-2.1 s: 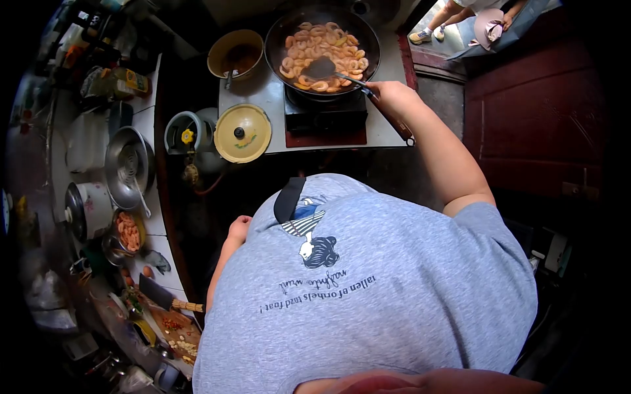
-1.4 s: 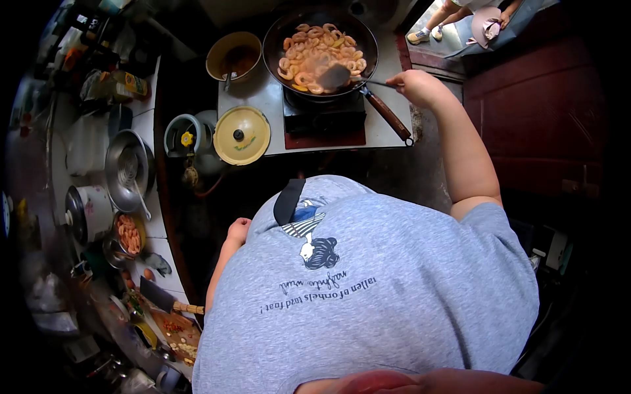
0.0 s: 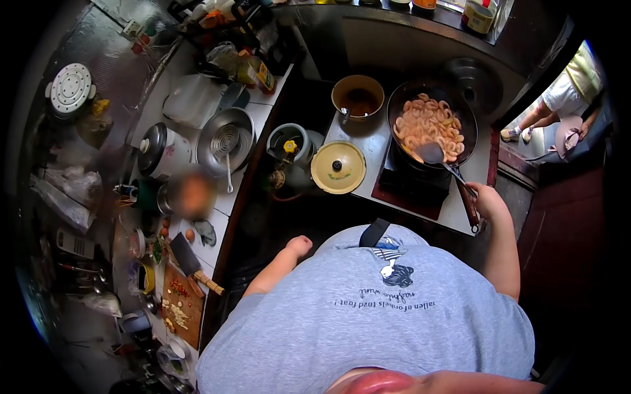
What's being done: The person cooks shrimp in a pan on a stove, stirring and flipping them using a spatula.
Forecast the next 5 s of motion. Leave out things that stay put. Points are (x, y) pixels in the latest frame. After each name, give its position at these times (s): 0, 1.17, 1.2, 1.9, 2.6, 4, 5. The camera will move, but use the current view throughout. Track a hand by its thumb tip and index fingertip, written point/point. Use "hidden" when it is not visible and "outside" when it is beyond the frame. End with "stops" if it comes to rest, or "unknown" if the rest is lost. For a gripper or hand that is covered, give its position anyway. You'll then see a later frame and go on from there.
metal spatula: (445, 164) (443, 156) (442, 155) (441, 148) (441, 148) (466, 144) (445, 141)
right hand: (476, 200)/(469, 184) (469, 184)/(464, 177) (466, 183)/(461, 177) (464, 177)/(459, 166) (470, 172)/(461, 161) (501, 165)/(492, 158) (481, 162)/(474, 154)

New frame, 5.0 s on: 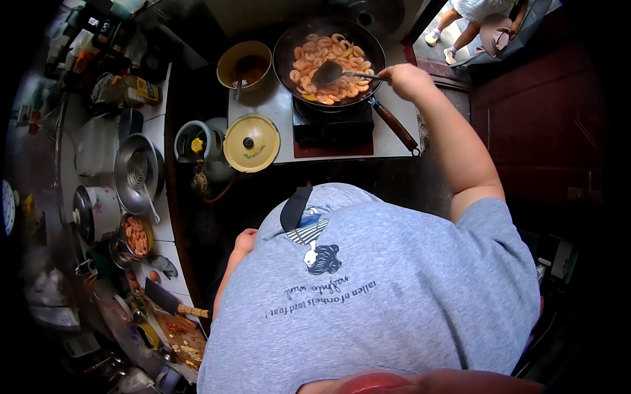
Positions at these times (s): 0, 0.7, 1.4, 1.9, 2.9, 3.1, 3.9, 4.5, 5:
metal spatula: (345, 74) (369, 62) (338, 78) (382, 50) (348, 78) (364, 71) (379, 51) (354, 66) (348, 76)
right hand: (395, 82)/(385, 75) (411, 55)/(406, 54) (383, 81)/(377, 80) (426, 50)/(422, 48) (398, 75)/(387, 73) (412, 65)/(406, 66) (421, 56)/(419, 57) (389, 81)/(384, 77) (382, 100)/(380, 94)

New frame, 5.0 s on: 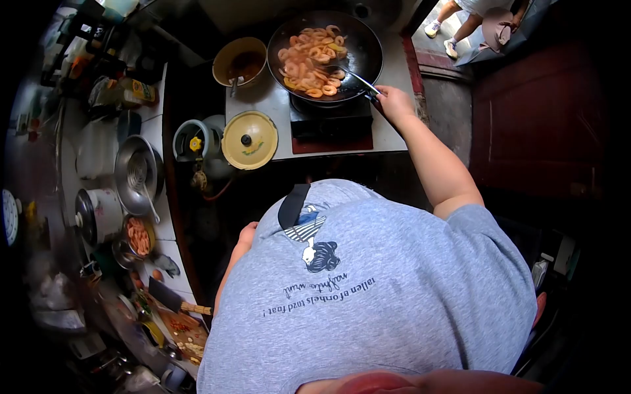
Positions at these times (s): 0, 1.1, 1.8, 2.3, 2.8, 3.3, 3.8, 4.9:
metal spatula: (344, 70) (362, 59) (373, 56) (367, 73) (377, 45) (358, 71) (373, 62) (365, 71)
right hand: (379, 94)/(377, 88) (396, 96)/(391, 92) (410, 88)/(404, 84) (412, 79)/(407, 78) (422, 56)/(420, 56) (397, 97)/(393, 87) (419, 94)/(414, 82) (409, 100)/(407, 88)

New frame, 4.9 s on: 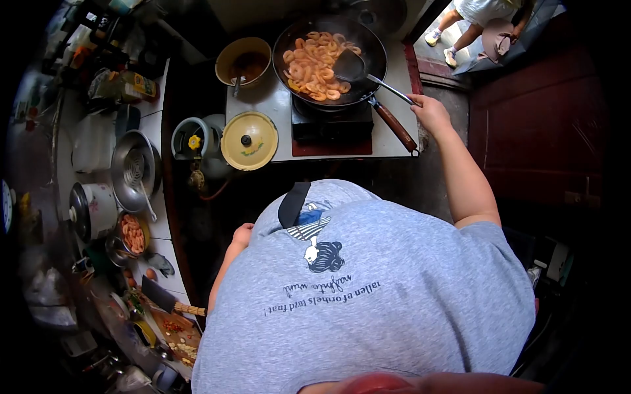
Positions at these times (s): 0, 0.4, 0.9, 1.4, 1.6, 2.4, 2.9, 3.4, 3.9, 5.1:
metal spatula: (370, 77) (354, 76) (370, 77) (373, 74) (375, 72) (384, 72) (367, 73) (360, 67) (370, 72) (337, 57)
left hand: (259, 228)/(255, 228) (260, 224)/(256, 223) (259, 229)/(255, 227) (260, 224)/(256, 223) (259, 227)/(255, 226) (258, 225)/(254, 225) (259, 228)/(255, 228) (260, 228)/(257, 227) (261, 227)/(258, 225) (261, 242)/(260, 241)
right hand: (412, 107)/(410, 96) (401, 108)/(398, 97) (416, 100)/(409, 91) (418, 99)/(412, 88) (419, 97)/(413, 87) (430, 80)/(423, 76) (420, 93)/(412, 81) (406, 86)/(399, 77) (413, 73)/(407, 66) (375, 75)/(369, 63)

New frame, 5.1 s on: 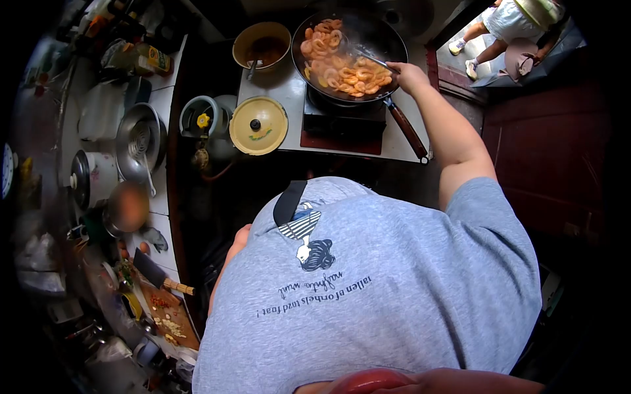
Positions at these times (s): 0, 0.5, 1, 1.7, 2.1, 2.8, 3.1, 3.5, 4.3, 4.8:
metal spatula: (358, 53) (364, 51) (394, 47) (379, 63) (387, 63) (404, 47) (393, 59) (369, 67) (374, 56) (386, 56)
right hand: (393, 76)/(389, 63) (393, 84)/(386, 77) (423, 87)/(418, 78) (413, 90)/(406, 81) (421, 87)/(414, 79) (438, 69)/(430, 64) (429, 76)/(422, 72) (419, 87)/(407, 81) (419, 77)/(408, 70) (431, 71)/(420, 64)

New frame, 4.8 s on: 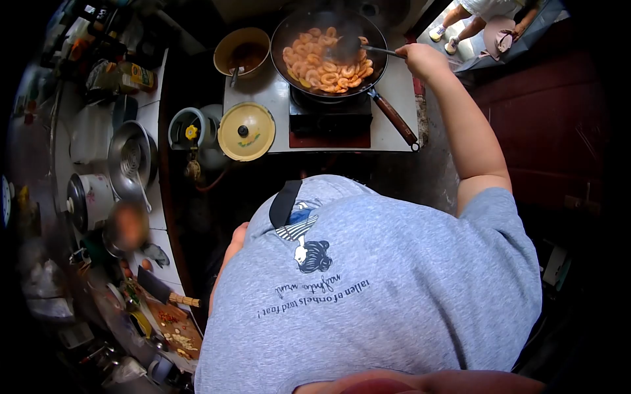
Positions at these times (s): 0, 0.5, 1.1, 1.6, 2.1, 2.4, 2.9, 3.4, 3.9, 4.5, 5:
metal spatula: (364, 48) (354, 44) (350, 38) (355, 39) (350, 28) (361, 35) (350, 48) (350, 41) stops
right hand: (410, 57)/(399, 52) (392, 60)/(381, 57) (387, 56)/(378, 50) (389, 54)/(383, 52) (382, 41)/(375, 37) (398, 44)/(395, 46) (388, 64)/(382, 58) (384, 56)/(378, 51) (392, 57)/(384, 54) stops

